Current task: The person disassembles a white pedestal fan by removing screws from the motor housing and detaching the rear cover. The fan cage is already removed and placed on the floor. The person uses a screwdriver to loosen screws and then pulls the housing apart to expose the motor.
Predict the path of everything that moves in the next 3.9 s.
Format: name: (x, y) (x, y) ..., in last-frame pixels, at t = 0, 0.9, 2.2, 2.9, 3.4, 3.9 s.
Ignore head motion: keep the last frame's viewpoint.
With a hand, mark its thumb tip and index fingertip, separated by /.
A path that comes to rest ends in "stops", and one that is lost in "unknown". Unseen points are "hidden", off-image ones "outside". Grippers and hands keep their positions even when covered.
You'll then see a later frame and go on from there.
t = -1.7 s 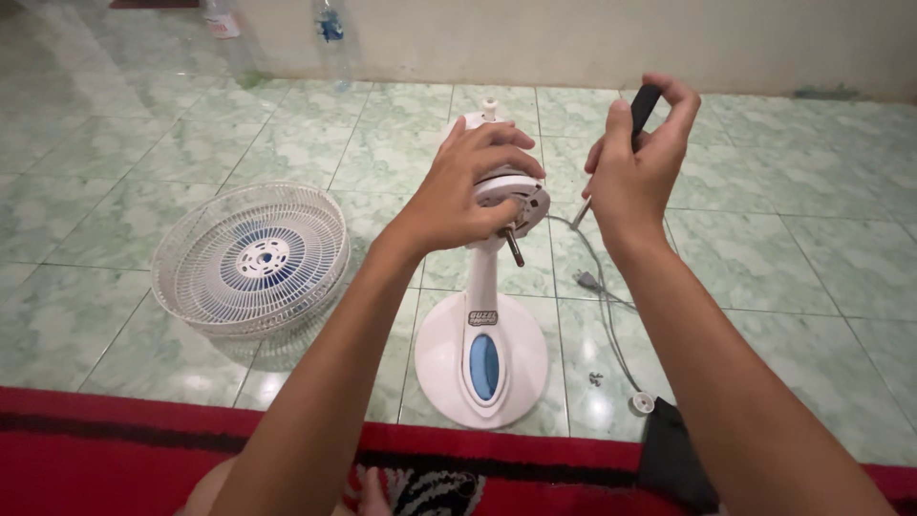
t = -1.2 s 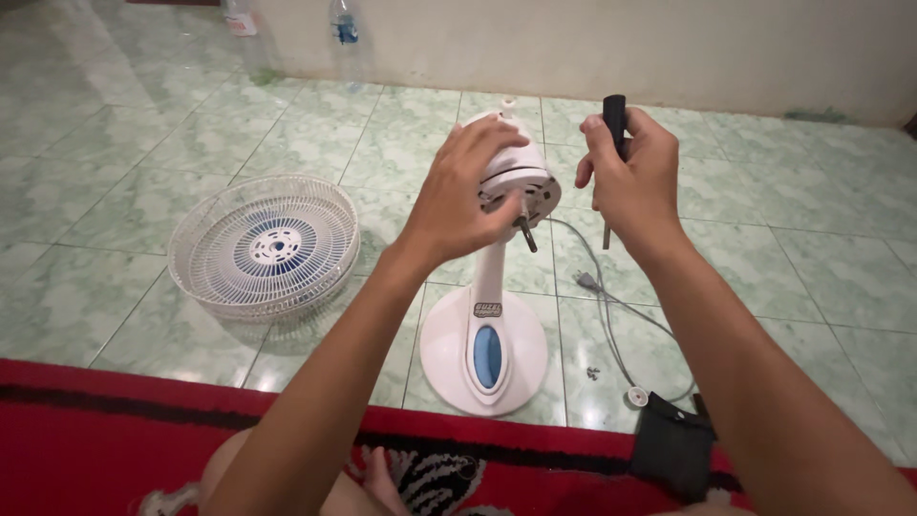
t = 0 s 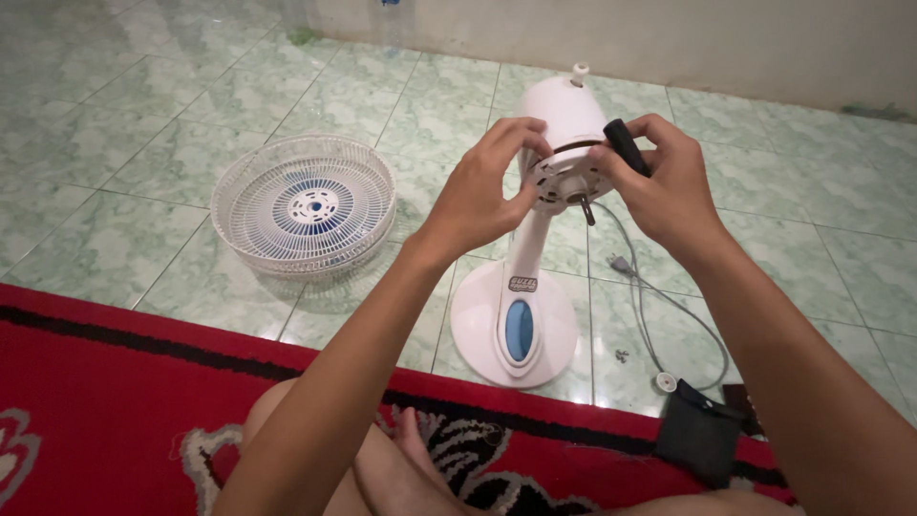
white pedestal fan body: (563, 158) (557, 153) (549, 155) (561, 171) (559, 182) (567, 182)
black-handled screwdriver: (635, 161) (635, 196) (603, 253) (584, 258) (585, 257) (570, 253)
left hand: (533, 185)/(544, 154) (503, 246)/(501, 198) (534, 210)/(493, 198) (549, 223)/(489, 182) (574, 210)/(519, 171) (563, 214)/(549, 197)
right hand: (595, 154)/(610, 147) (631, 141)/(617, 157) (622, 260)/(615, 244) (599, 278)/(595, 251) (602, 276)/(595, 253) (575, 265)/(578, 238)

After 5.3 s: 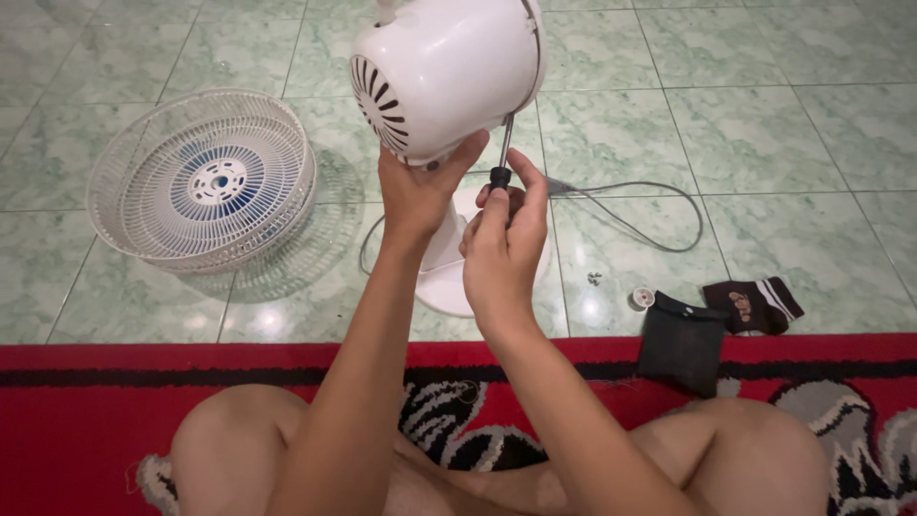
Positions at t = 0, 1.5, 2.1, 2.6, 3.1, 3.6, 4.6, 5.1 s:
black-handled screwdriver: (500, 178) (527, 157) (513, 140) (536, 146) (502, 156) (503, 132) (494, 164) (495, 162)
left hand: (480, 138)/(446, 106) (491, 149)/(403, 99) (491, 146)/(405, 108) (483, 144)/(410, 101) (484, 150)/(402, 106) (481, 148)/(395, 104) (485, 154)/(423, 115) (484, 144)/(437, 114)
right hand: (496, 190)/(506, 152) (519, 149)/(515, 115) (507, 134)/(497, 112) (527, 133)/(513, 106) (502, 145)/(510, 122) (506, 129)/(504, 105) (483, 177)/(494, 123) (488, 187)/(503, 119)

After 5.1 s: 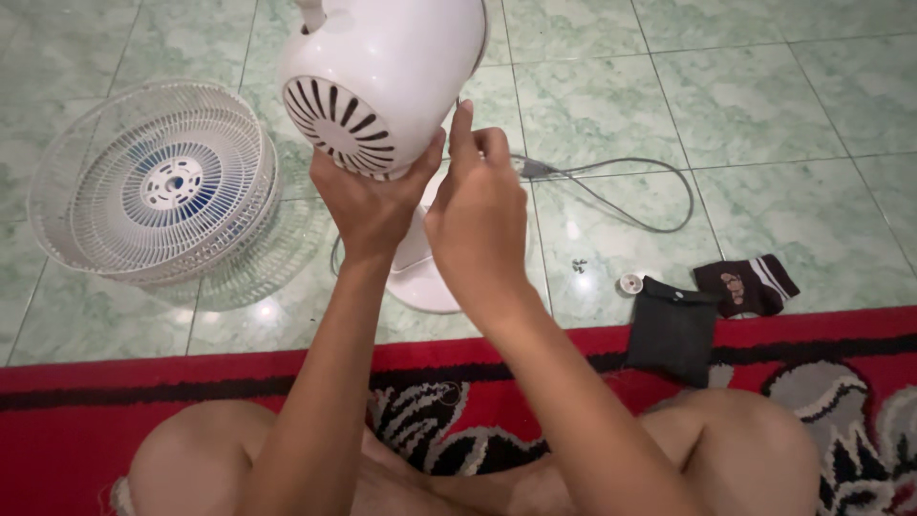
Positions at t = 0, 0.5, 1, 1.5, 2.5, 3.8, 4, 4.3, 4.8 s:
white pedestal fan body: (383, 89) (388, 91) (388, 93) (389, 96) (396, 83) (391, 63) (393, 59) (406, 53) (437, 45)
black-handled screwdriver: (458, 157) (459, 155) (456, 172) (440, 215) (541, 154) (527, 162) (508, 126) (497, 132) (501, 136)
left hand: (443, 138)/(388, 105) (449, 142)/(381, 105) (439, 146)/(401, 124) (445, 146)/(396, 115) (402, 156)/(372, 117) (416, 159)/(380, 90) (415, 151)/(375, 117) (425, 152)/(414, 117) (446, 151)/(441, 120)
right hand: (451, 185)/(462, 108) (440, 142)/(458, 87) (462, 134)/(462, 100) (462, 108)/(469, 120) (494, 120)/(495, 114) (481, 140)/(489, 101) (467, 108)/(465, 38) (443, 106)/(449, 67) (443, 103)/(460, 110)

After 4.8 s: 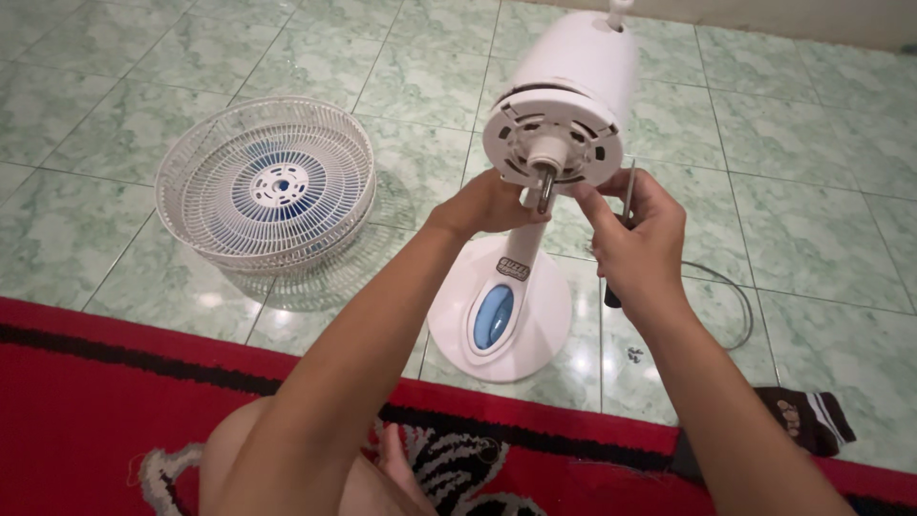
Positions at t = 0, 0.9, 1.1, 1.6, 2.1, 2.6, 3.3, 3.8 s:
white pedestal fan body: (559, 129) (565, 130) (577, 127) (577, 127) (583, 122) (585, 111) (598, 131) (608, 120)
black-handled screwdriver: (625, 226) (633, 251) (643, 250) (648, 252) (636, 242) (654, 223) (634, 177) (624, 183)
left hand: (543, 220)/(544, 191) (597, 209)/(481, 127) (587, 216)/(485, 128) (635, 207)/(544, 103) (624, 147)/(521, 34) (610, 147)/(529, 57) (620, 170)/(554, 41) (630, 165)/(584, 50)
right hand: (581, 187)/(591, 195) (605, 223)/(597, 188) (616, 219)/(608, 183) (650, 230)/(624, 216) (619, 247)/(633, 211) (636, 228)/(635, 203) (603, 193)/(635, 170) (593, 190)/(649, 147)

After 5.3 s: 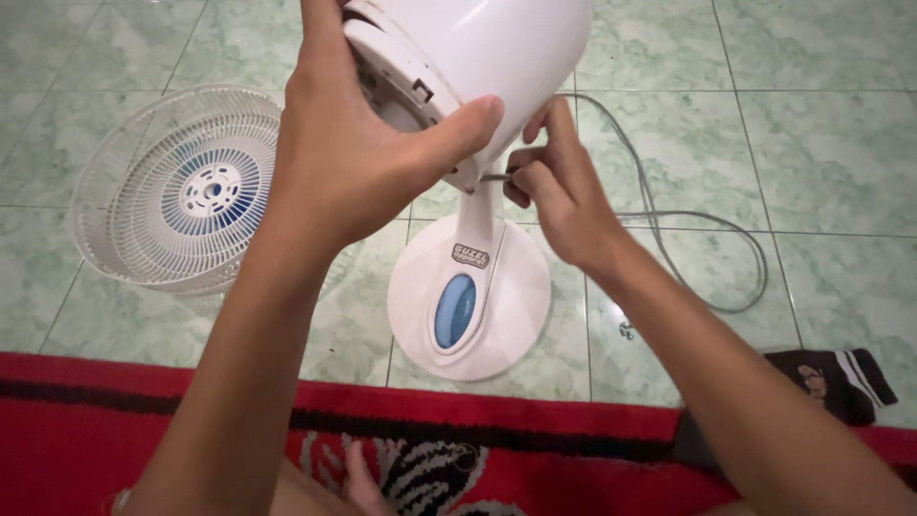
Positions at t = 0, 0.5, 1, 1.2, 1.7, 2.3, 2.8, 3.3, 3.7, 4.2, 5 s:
white pedestal fan body: (476, 79) (479, 83) (482, 85) (482, 80) (484, 89) (488, 88) (493, 77) (483, 66) (471, 62) (472, 58) (476, 56)
black-handled screwdriver: (513, 181) (538, 170) (559, 154) (561, 152) (561, 160) (553, 168) (510, 207) (501, 279) (499, 270) (494, 274) (496, 259)
left hand: (489, 114)/outside (493, 119)/outside (495, 125)/outside (497, 122)/outside (502, 130)/outside (508, 132)/outside (504, 119)/(399, 13) (506, 121)/outside (490, 124)/outside (486, 129)/outside (481, 127)/outside
right hand: (527, 169)/(529, 139) (528, 151)/(559, 116) (541, 139)/(582, 110) (549, 132)/(595, 99) (550, 136)/(596, 97) (540, 144)/(581, 108) (523, 206)/(500, 235) (479, 254)/(491, 240) (477, 252)/(484, 221) (472, 261)/(480, 233) (472, 242)/(480, 224)

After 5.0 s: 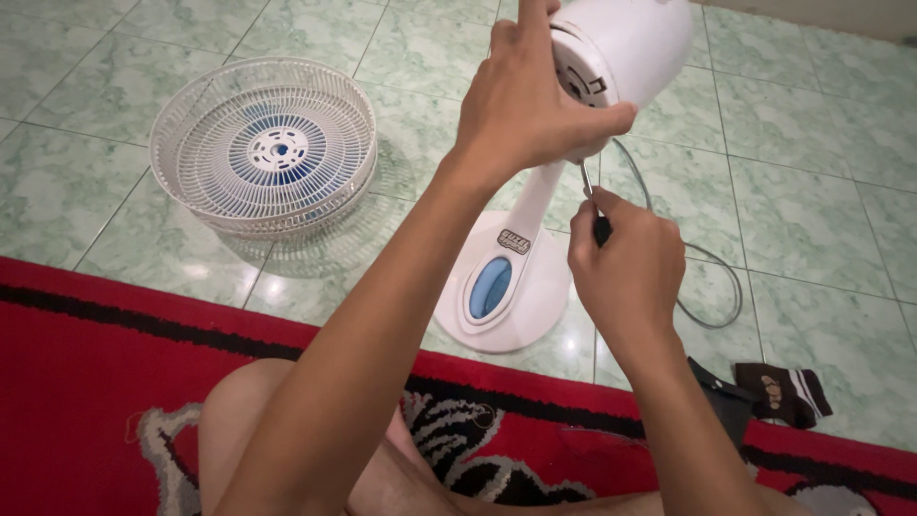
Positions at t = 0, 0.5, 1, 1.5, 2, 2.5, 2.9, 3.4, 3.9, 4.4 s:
white pedestal fan body: (609, 72) (609, 71) (606, 82) (604, 90) (603, 89) (595, 93) (581, 94) (579, 109) (598, 112) (599, 119)
black-handled screwdriver: (599, 219) (584, 201) (646, 185) (640, 169) (635, 166) (643, 184) (651, 176) (617, 206) (588, 193) (571, 194)
left hand: (617, 118)/outside (619, 115)/outside (624, 125)/outside (631, 132)/(564, 22) (641, 126)/(572, 4) (549, 181)/(495, 101) (570, 153)/(548, 137) (542, 182)/(548, 160) (512, 157)/(507, 145) (528, 153)/(515, 157)
right hand: (587, 202)/(587, 193) (582, 200)/(557, 205) (625, 180)/(614, 177) (613, 169)/(615, 169) (589, 166)/(635, 165) (619, 175)/(628, 192) (634, 181)/(639, 169) (608, 223)/(611, 183) (588, 207)/(589, 179) (585, 216)/(572, 180)

